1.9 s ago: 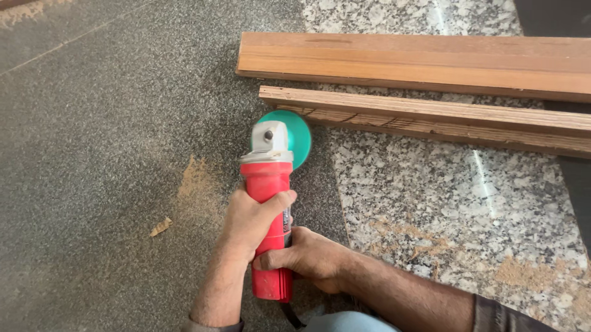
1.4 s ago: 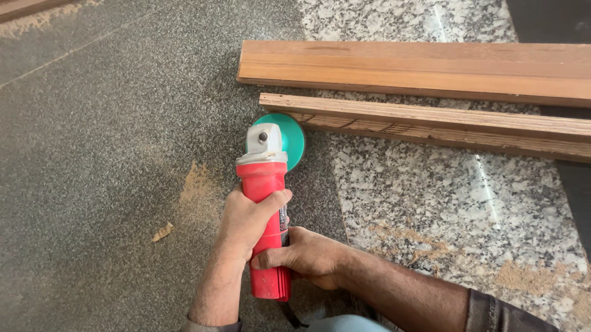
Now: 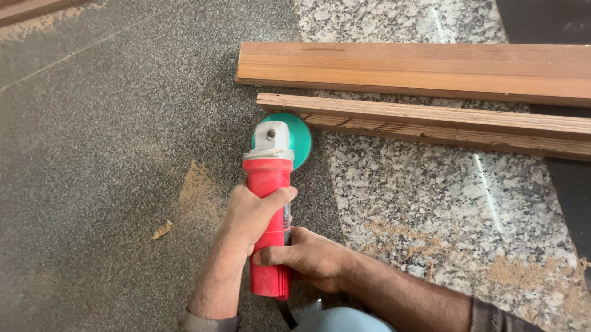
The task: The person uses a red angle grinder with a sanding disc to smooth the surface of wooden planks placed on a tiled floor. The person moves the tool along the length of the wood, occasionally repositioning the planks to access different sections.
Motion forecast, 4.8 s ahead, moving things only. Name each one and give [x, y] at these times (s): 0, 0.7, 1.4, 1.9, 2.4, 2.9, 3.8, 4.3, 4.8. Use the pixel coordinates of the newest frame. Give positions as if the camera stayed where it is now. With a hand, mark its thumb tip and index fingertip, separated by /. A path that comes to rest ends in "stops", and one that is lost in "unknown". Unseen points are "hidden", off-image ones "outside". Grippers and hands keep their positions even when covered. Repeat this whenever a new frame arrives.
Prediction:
red angle grinder with green disc: [270, 184] [270, 180] [274, 180] [276, 183] [291, 184] [275, 178] [304, 188] [289, 183] [274, 178]
left hand: [292, 192]/[284, 186] [292, 187]/[283, 181] [296, 188]/[288, 185] [298, 190]/[289, 184] [313, 195]/[302, 184] [296, 186]/[288, 183] [328, 201]/[316, 189] [312, 195]/[299, 188] [296, 186]/[287, 181]
right hand: [258, 257]/[253, 247] [260, 251]/[261, 240] [262, 251]/[262, 240] [266, 254]/[264, 242] [274, 254]/[276, 243] [263, 249]/[260, 239] [283, 261]/[283, 244] [270, 255]/[267, 244] [261, 251]/[260, 240]

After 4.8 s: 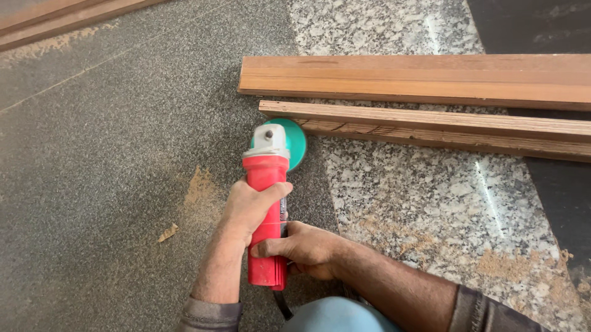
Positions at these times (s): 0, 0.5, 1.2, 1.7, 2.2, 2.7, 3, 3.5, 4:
red angle grinder with green disc: [267, 181] [289, 186] [288, 182] [272, 181] [288, 184] [290, 184] [304, 186] [271, 201] [253, 202]
L-shaped plywood plank with layered edges: [432, 127] [432, 127] [432, 127] [432, 127] [432, 127] [432, 127] [432, 127] [452, 120] [412, 133]
left hand: [288, 187]/[280, 184] [311, 195]/[302, 191] [308, 194]/[298, 189] [291, 189]/[283, 189] [307, 193]/[298, 192] [310, 193]/[302, 191] [323, 197]/[314, 192] [293, 209]/[284, 203] [270, 211]/[266, 206]
right hand: [257, 250]/[257, 241] [273, 256]/[271, 245] [269, 250]/[267, 242] [253, 248]/[250, 239] [269, 253]/[267, 242] [275, 254]/[277, 243] [282, 256]/[278, 245] [541, 133]/[559, 110] [416, 137]/[436, 123]

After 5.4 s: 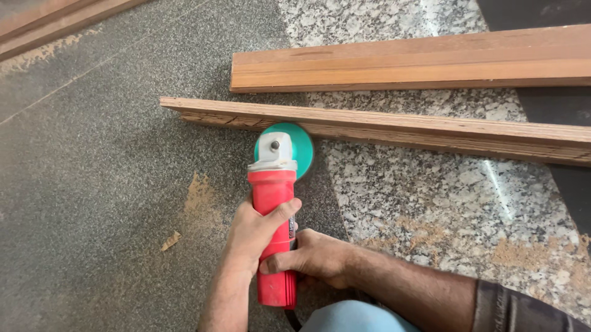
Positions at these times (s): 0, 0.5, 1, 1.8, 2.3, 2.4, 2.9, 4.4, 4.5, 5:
red angle grinder with green disc: [273, 196] [292, 198] [238, 182] [238, 179] [243, 183] [247, 186] [248, 182] [268, 187] [284, 175] [235, 148]
left hand: [299, 202]/[289, 193] [312, 209]/[298, 194] [260, 188]/[254, 185] [258, 189]/[254, 188] [262, 193]/[257, 191] [264, 195]/[259, 194] [269, 193]/[262, 188] [291, 195]/[281, 185] [305, 185]/[292, 172] [255, 151]/[251, 153]
right hand: [267, 268]/[267, 262] [276, 270]/[276, 267] [235, 253]/[242, 249] [229, 251]/[236, 247] [231, 255]/[240, 253] [233, 258]/[242, 257] [236, 254]/[245, 253] [319, 199]/[336, 172] [294, 223]/[299, 217] [235, 210]/[242, 210]

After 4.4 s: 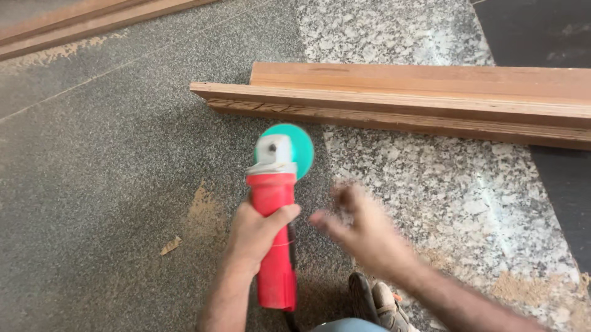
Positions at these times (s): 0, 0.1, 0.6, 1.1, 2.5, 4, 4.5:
red angle grinder with green disc: [272, 199] [289, 189] [242, 158] [234, 154] [212, 148] [276, 160] [237, 155]
left hand: [295, 209]/[285, 198] [310, 200]/[297, 187] [262, 163]/[257, 165] [254, 161]/[250, 162] [231, 152]/[230, 157] [296, 169]/[287, 166] [260, 160]/[255, 162]
right hand: [322, 214]/[339, 189] [296, 237]/[300, 232] [238, 219]/[243, 221] [226, 216]/[233, 217] [204, 204]/[216, 209] [260, 227]/[262, 221] [229, 220]/[237, 215]

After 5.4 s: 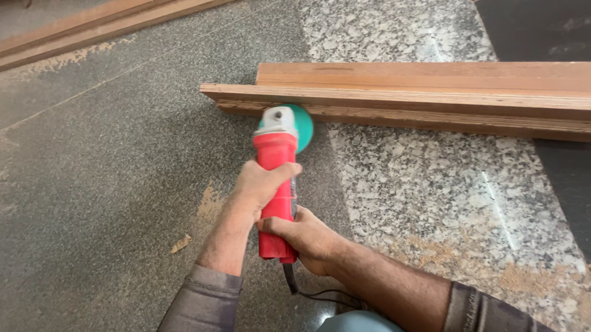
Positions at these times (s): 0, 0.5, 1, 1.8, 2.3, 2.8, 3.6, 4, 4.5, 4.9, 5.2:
red angle grinder with green disc: [276, 159] [241, 146] [305, 158] [359, 166] [386, 170] [396, 171] [374, 165] [340, 161] [329, 161] [315, 158] [358, 168]
left hand: [294, 168]/[286, 169] [260, 149]/[255, 155] [326, 167]/[315, 166] [381, 177]/[365, 170] [413, 176]/[390, 172] [420, 176]/[399, 175] [394, 167]/[375, 168] [361, 164]/[347, 166] [351, 164]/[336, 166] [336, 163]/[323, 164] [377, 175]/[361, 173]
right hand: [260, 223]/[263, 216] [234, 207]/[240, 205] [292, 224]/[295, 219] [345, 237]/[341, 230] [388, 247]/[381, 242] [402, 250]/[394, 248] [375, 240]/[366, 237] [341, 233]/[337, 231] [330, 229]/[328, 227] [315, 228]/[316, 222] [347, 239]/[343, 235]

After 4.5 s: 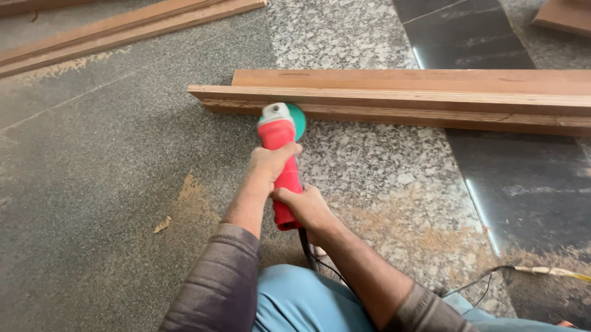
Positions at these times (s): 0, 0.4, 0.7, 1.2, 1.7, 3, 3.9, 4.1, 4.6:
red angle grinder with green disc: [279, 143] [268, 140] [299, 146] [337, 150] [396, 154] [422, 153] [403, 148] [384, 148] [417, 153]
left hand: [298, 147]/[289, 151] [286, 145]/[278, 149] [316, 153]/[307, 155] [355, 159]/[343, 159] [416, 165]/[398, 165] [447, 158]/[436, 165] [420, 151]/[407, 151] [408, 149]/[399, 155] [436, 155]/[423, 156]
right hand: [275, 193]/[277, 196] [263, 193]/[268, 192] [285, 199]/[286, 200] [320, 204]/[319, 205] [379, 213]/[374, 209] [444, 190]/[409, 210] [418, 182]/[387, 204] [407, 181]/[379, 205] [432, 186]/[396, 203]

